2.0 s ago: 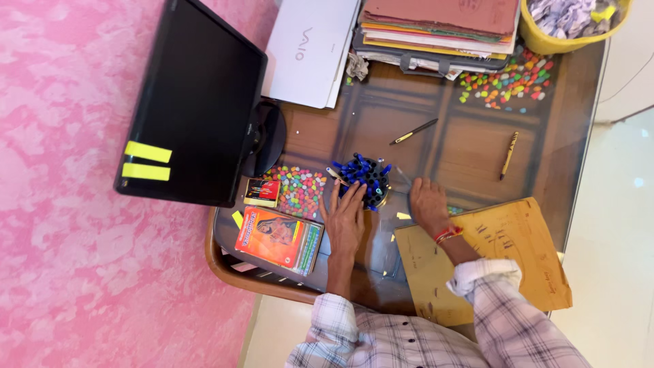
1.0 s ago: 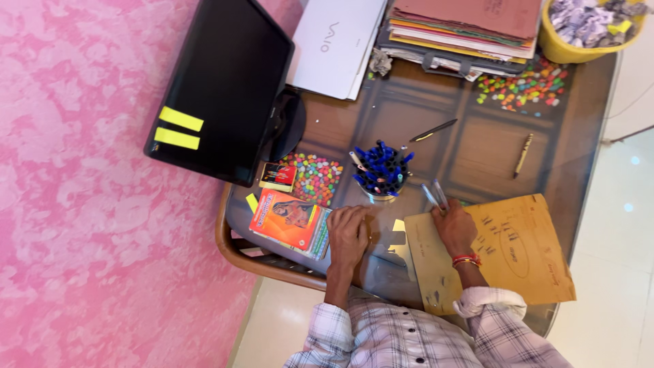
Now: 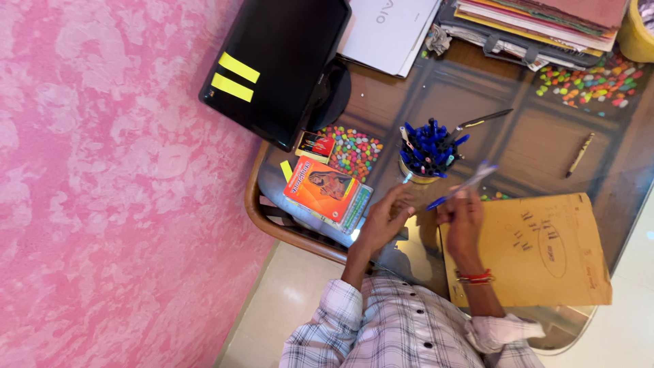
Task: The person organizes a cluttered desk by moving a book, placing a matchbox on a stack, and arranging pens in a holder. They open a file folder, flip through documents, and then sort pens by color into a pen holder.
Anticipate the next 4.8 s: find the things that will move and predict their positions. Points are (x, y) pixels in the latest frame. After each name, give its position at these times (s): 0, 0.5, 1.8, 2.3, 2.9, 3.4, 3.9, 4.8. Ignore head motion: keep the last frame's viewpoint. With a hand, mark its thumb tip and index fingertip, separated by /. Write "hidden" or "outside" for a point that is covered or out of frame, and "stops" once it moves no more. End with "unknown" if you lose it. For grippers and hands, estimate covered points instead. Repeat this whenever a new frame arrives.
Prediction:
clear pen with blue cap: (462, 187) (425, 198) (434, 198) (451, 174) (448, 163) (446, 158) (439, 160) hidden
left hand: (410, 210)/(408, 186) (412, 223)/(415, 204) (397, 174)/(396, 164) (396, 188)/(399, 177) (394, 186)/(397, 176) (394, 187)/(396, 177) (392, 191)/(395, 181) (395, 223)/(395, 220)
right hand: (462, 192)/(453, 191) (429, 200)/(424, 210) (460, 223)/(466, 206) (480, 169)/(486, 166) (447, 157)/(455, 153) (448, 148)/(455, 147) (438, 151)/(444, 150) (445, 243)/(444, 221)

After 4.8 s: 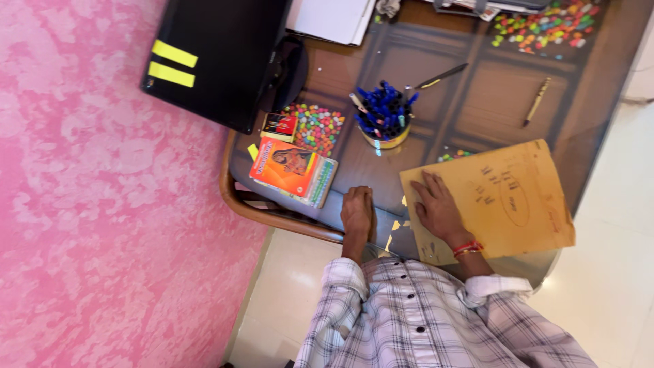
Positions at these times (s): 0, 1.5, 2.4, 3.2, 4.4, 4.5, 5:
tan file folder: (487, 202) (488, 211) (502, 160) (509, 121) (527, 138) stops
left hand: (369, 193)/(369, 189) (451, 269)/(420, 255) (441, 214)/(406, 226) (480, 182)/(459, 169) (481, 247)/(450, 268) (492, 217)/(459, 222) (528, 168)/(502, 154)
right hand: (419, 206)/(415, 184) (513, 258)/(520, 229) (592, 186)/(576, 177) (581, 107)/(578, 98) (538, 129)/(543, 85) (536, 132)/(542, 87) (550, 128)/(534, 114)

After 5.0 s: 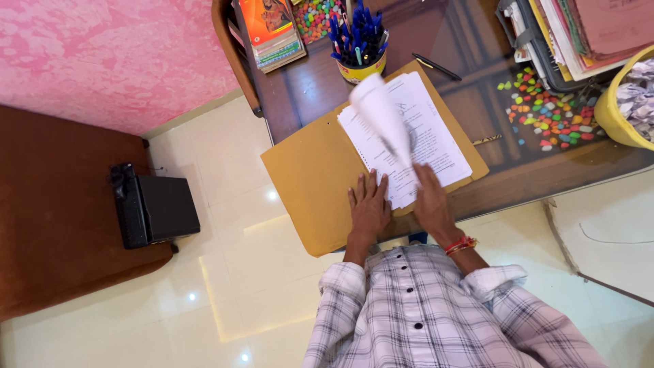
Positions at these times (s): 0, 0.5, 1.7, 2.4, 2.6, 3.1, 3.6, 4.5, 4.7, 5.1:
stack of printed papers: (406, 140) (409, 134) (378, 156) stops
left hand: (389, 202)/(385, 176) (332, 202)/(314, 194) (313, 199)/(302, 195) (318, 211)/(309, 208) (324, 212)/(303, 201) (320, 201)/(300, 194) (311, 207)/(294, 189) (321, 196)/(307, 190) (313, 209)/(296, 200) (335, 213)/(314, 191)
right hand: (419, 183)/(418, 161) (366, 225)/(356, 216) (363, 226)/(352, 198) (428, 178)/(463, 154) (436, 174)/(449, 153) (371, 232)/(358, 208) (418, 179)/(457, 155) (366, 233)/(356, 203) (384, 205)/(383, 179) (430, 179)/(463, 157)

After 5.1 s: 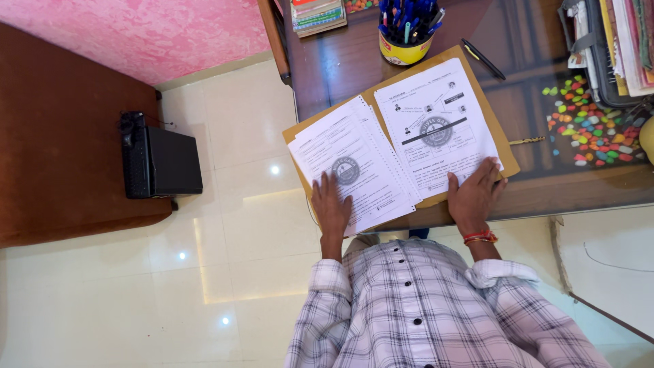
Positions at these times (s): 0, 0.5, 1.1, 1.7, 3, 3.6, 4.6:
stack of printed papers: (396, 145) (403, 143) (397, 146) (400, 146) (396, 149) (392, 147) (362, 163)
left hand: (348, 197)/(330, 172) (355, 193)/(350, 175) (319, 192)/(310, 183) (338, 183)/(327, 173) (331, 186)/(327, 177) (322, 194)/(310, 183) (342, 191)/(331, 185)
right hand: (451, 176)/(490, 159) (418, 180)/(420, 159) (444, 170)/(483, 150) (414, 182)/(416, 163) (388, 201)/(391, 176) (441, 175)/(477, 156) (389, 202)/(385, 197)

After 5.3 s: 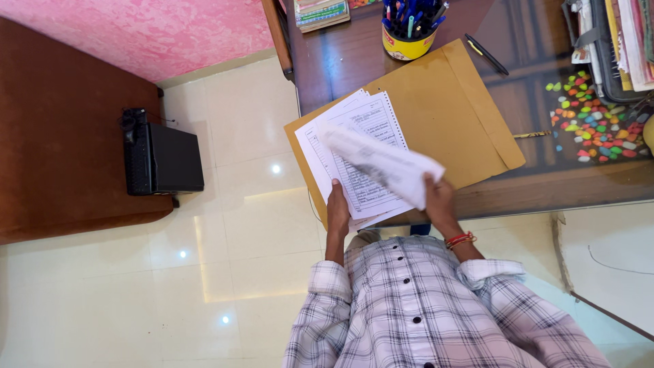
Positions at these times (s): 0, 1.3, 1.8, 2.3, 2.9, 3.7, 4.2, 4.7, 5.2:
stack of printed papers: (363, 160) (367, 152) (359, 162) (355, 167) (354, 140) (359, 164) (351, 174) (347, 177) (388, 177)
left hand: (338, 181)/(350, 184) (323, 199)/(316, 187) (335, 191)/(319, 188) (341, 196)/(332, 193) (344, 184)/(334, 174) (339, 185)/(325, 173) (332, 201)/(318, 191) (329, 192)/(316, 178) (337, 194)/(319, 192)
right hand: (427, 175)/(424, 185) (405, 177)/(425, 144) (402, 172)/(421, 144) (388, 181)/(409, 147) (390, 168)/(394, 152) (395, 170)/(392, 161) (394, 191)/(400, 168) (395, 213)/(375, 190) (422, 172)/(423, 161)

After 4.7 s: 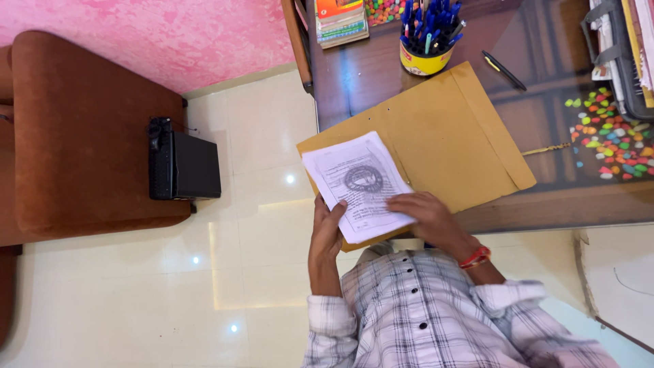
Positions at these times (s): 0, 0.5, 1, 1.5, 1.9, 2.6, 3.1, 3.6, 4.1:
tan file folder: (415, 155) (415, 155) (415, 155) (415, 155) (419, 154) (426, 158) (450, 140) (414, 133) (405, 135)
stack of printed papers: (360, 186) (400, 188) (381, 147) (401, 166) (443, 144) (430, 146) hidden hidden hidden
gold patterned pen: (546, 149) (546, 149) (546, 149) (546, 149) (546, 149) (546, 149) (546, 149) (533, 156) (536, 105)
left hand: (341, 201)/(329, 186) (349, 203)/(332, 201) (343, 190)/(363, 183) (380, 191)/(371, 176) (341, 209)/(315, 203) (331, 199)/(322, 186) (444, 223)/(441, 194) (401, 196)/(391, 178) (409, 189)/(389, 168)
right hand: (407, 223)/(388, 200) (435, 184)/(436, 173) (417, 187)/(418, 174) (461, 193)/(450, 181) (487, 187)/(486, 173) (472, 184)/(471, 169) (506, 178)/(507, 160) (527, 160)/(525, 154) (531, 119)/(537, 116)

